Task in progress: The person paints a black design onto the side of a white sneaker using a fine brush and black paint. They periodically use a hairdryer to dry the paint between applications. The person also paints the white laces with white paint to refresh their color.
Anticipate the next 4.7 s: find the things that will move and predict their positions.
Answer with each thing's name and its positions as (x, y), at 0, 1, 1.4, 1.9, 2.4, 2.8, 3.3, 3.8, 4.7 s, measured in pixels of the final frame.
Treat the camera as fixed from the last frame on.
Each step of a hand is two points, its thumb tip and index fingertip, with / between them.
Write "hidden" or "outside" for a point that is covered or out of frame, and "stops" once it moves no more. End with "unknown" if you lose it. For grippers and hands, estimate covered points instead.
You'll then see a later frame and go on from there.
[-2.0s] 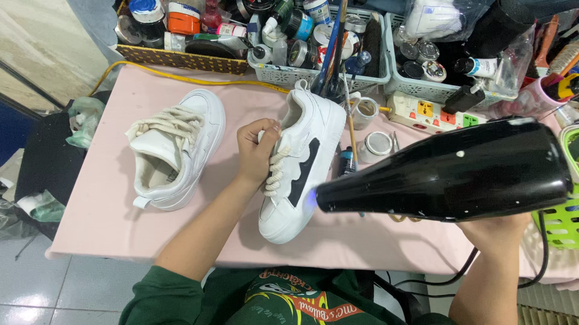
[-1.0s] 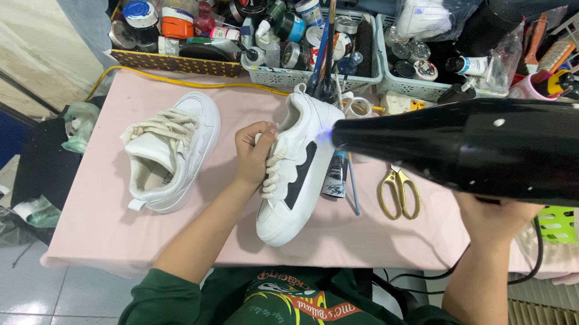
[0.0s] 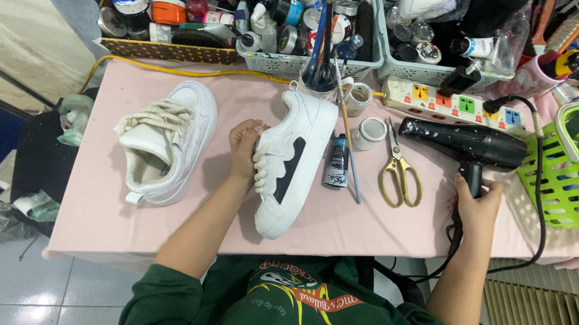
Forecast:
white sneaker with black side design: (293, 164) (314, 170) (305, 151) (285, 140) (282, 140) (285, 144) (291, 145) (281, 145) (279, 148)
left hand: (259, 126)/(266, 134) (255, 107)/(271, 117) (258, 156)/(264, 132) (233, 143)/(257, 137) (236, 149)/(266, 138) (242, 152)/(277, 141) (246, 153)/(280, 143) (241, 149)/(269, 135) (241, 148)/(263, 138)
right hand: (459, 177)/(478, 179) (311, 211)/(327, 152) (382, 141)/(329, 122) (304, 179)/(316, 133) (314, 175)/(317, 136) (317, 180)/(318, 142) (322, 189)/(324, 144) (385, 139)/(389, 128) (341, 110)/(338, 113)

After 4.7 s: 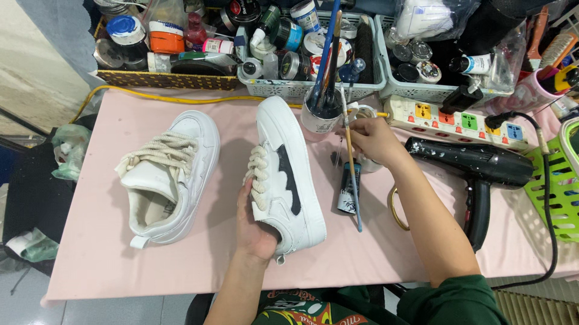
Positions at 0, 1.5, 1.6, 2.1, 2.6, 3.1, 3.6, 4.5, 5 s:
white sneaker with black side design: (286, 179) (299, 178) (299, 178) (295, 179) (293, 181) (290, 181) stops
fine paintbrush with clear handle: (344, 137) (431, 242) (429, 239) (418, 245) (402, 261) (386, 258) (379, 255) (382, 262) (407, 234)
left hand: (247, 182)/(269, 168) (258, 190)/(285, 173) (260, 193)/(287, 177) (264, 211)/(285, 188) (270, 221)/(274, 194) (271, 223)/(271, 197) (270, 223)/(267, 198) (264, 222)/(265, 195) (275, 224)/(271, 199)
right hand: (345, 133)/(342, 135) (448, 243)/(424, 220) (448, 243)/(420, 226) (422, 240)/(422, 232) (412, 259)/(421, 250) (391, 257)/(399, 245) (387, 249)/(387, 238) (384, 253)/(387, 242) (411, 229)/(425, 221)

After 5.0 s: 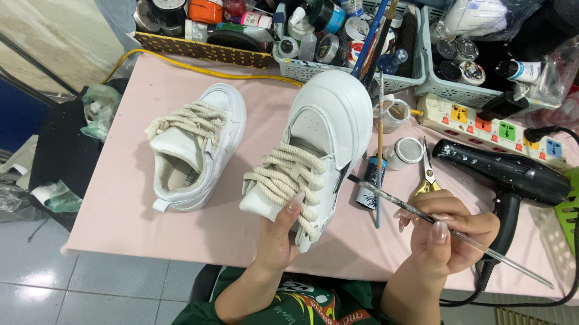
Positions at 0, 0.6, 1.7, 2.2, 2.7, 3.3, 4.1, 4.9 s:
fine paintbrush with clear handle: (441, 227) (434, 224) (434, 228) (430, 230) stops
right hand: (441, 225)/(457, 218) (430, 220)/(446, 213) (427, 221)/(442, 216) (423, 222)/(438, 217) stops

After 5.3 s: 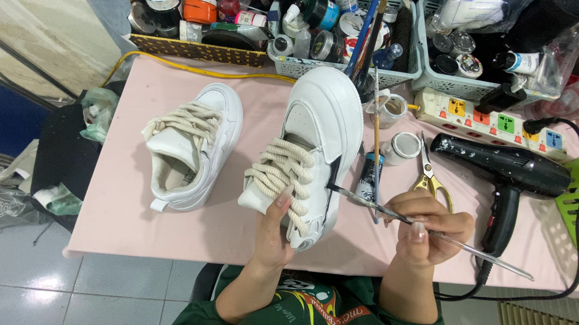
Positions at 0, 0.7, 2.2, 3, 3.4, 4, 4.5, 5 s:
fine paintbrush with clear handle: (422, 228) (424, 235) (423, 243) (421, 243) (421, 242) (423, 250) stops
left hand: (284, 198)/(289, 171) (275, 194)/(293, 174) (274, 189)/(291, 169) (275, 189)/(291, 169) (273, 187)/(290, 168) (271, 186)/(291, 167) stops
right hand: (417, 225)/(431, 216) (418, 227)/(433, 220) (410, 228)/(424, 225) (411, 228)/(427, 227) (413, 230)/(425, 227) (411, 235)/(425, 233) stops

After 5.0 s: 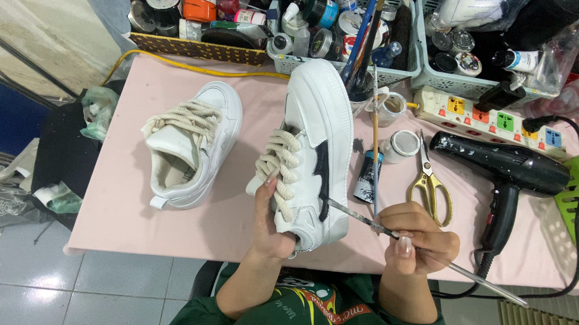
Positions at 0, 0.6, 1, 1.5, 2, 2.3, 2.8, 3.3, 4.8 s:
fine paintbrush with clear handle: (418, 248) (418, 244) (421, 244) (418, 246) (421, 235) (418, 229) (418, 228) (419, 241) (424, 258)
right hand: (407, 232)/(420, 231) (403, 229)/(418, 227) (405, 229)/(417, 227) (402, 228)/(415, 224) (410, 221)/(413, 221) (402, 210)/(405, 208) (402, 203)/(403, 210) (401, 214)/(404, 218) (401, 237)/(412, 235)

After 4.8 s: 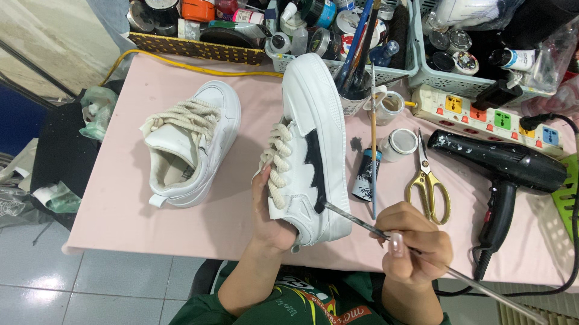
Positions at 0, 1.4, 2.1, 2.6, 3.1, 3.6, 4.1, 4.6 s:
white sneaker with black side design: (308, 152) (314, 142) stops
fine paintbrush with clear handle: (422, 255) (450, 218) (449, 220) (445, 220) (447, 220) (448, 222) (446, 226) (448, 227)
left hand: (264, 171)/(290, 152) (266, 159)/(299, 138) (266, 158)/(300, 137) (266, 158)/(296, 138) (265, 158)/(298, 138) stops
right hand: (398, 235)/(409, 232) (433, 201)/(443, 204) (428, 201)/(439, 201) (424, 201)/(437, 203) (424, 202)/(433, 202) (424, 202)/(428, 209) (421, 207)/(431, 207) (426, 207)/(435, 207)

